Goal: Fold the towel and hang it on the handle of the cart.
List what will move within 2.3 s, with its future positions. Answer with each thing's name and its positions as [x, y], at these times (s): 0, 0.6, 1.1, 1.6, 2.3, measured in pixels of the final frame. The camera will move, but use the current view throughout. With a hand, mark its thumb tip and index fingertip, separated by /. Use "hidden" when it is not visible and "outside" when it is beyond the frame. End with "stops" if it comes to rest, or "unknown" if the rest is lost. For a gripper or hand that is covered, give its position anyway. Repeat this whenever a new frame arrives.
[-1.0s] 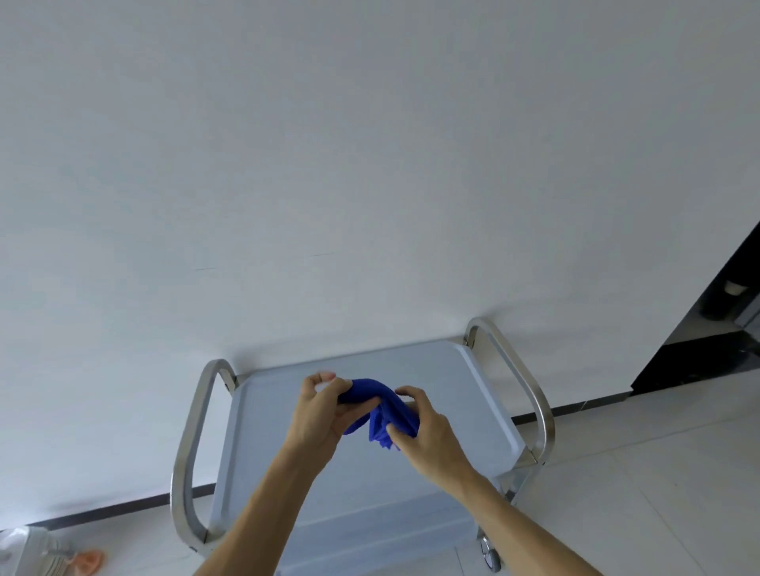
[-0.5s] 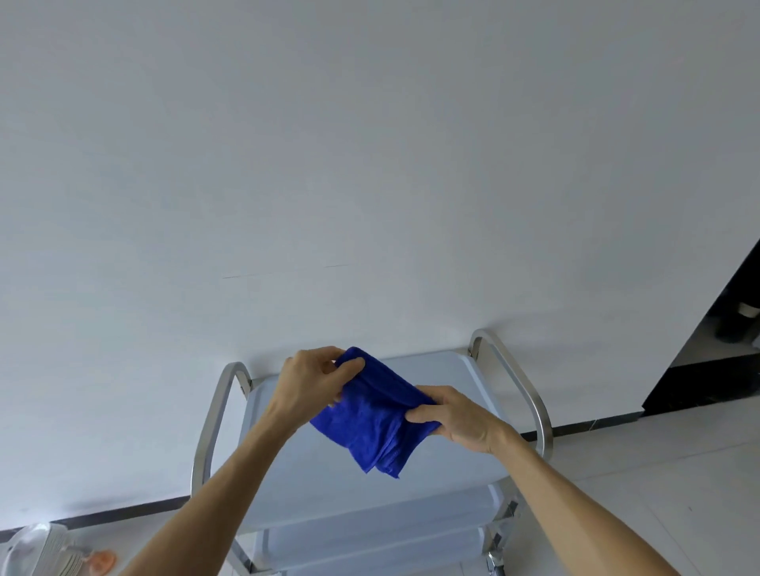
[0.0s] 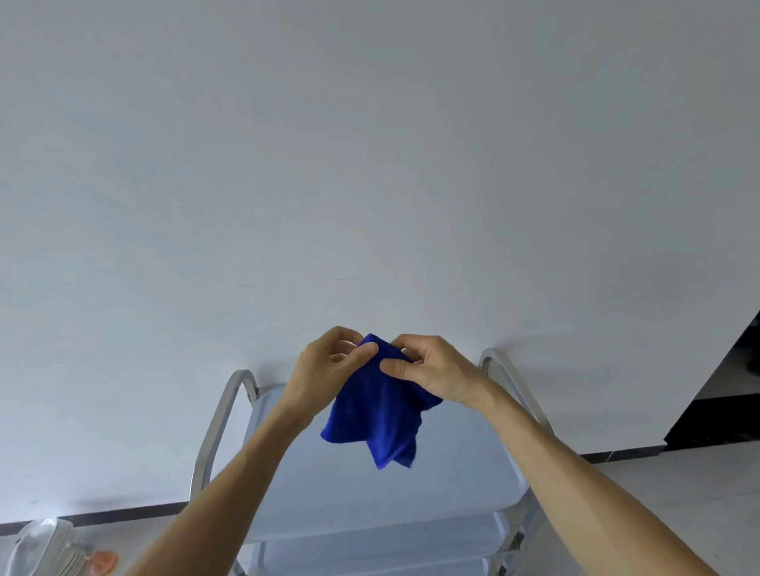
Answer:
blue towel: [379, 401] [338, 407] [273, 416] [211, 399] [196, 360]
left hand: [373, 340]/[368, 346] [293, 406]/[307, 403] [244, 397]/[245, 398] [206, 385]/[215, 389] [143, 372]/[148, 370]
right hand: [381, 360]/[381, 362] [364, 375]/[360, 369] [266, 381]/[271, 379] [211, 399]/[214, 373] [249, 357]/[233, 356]

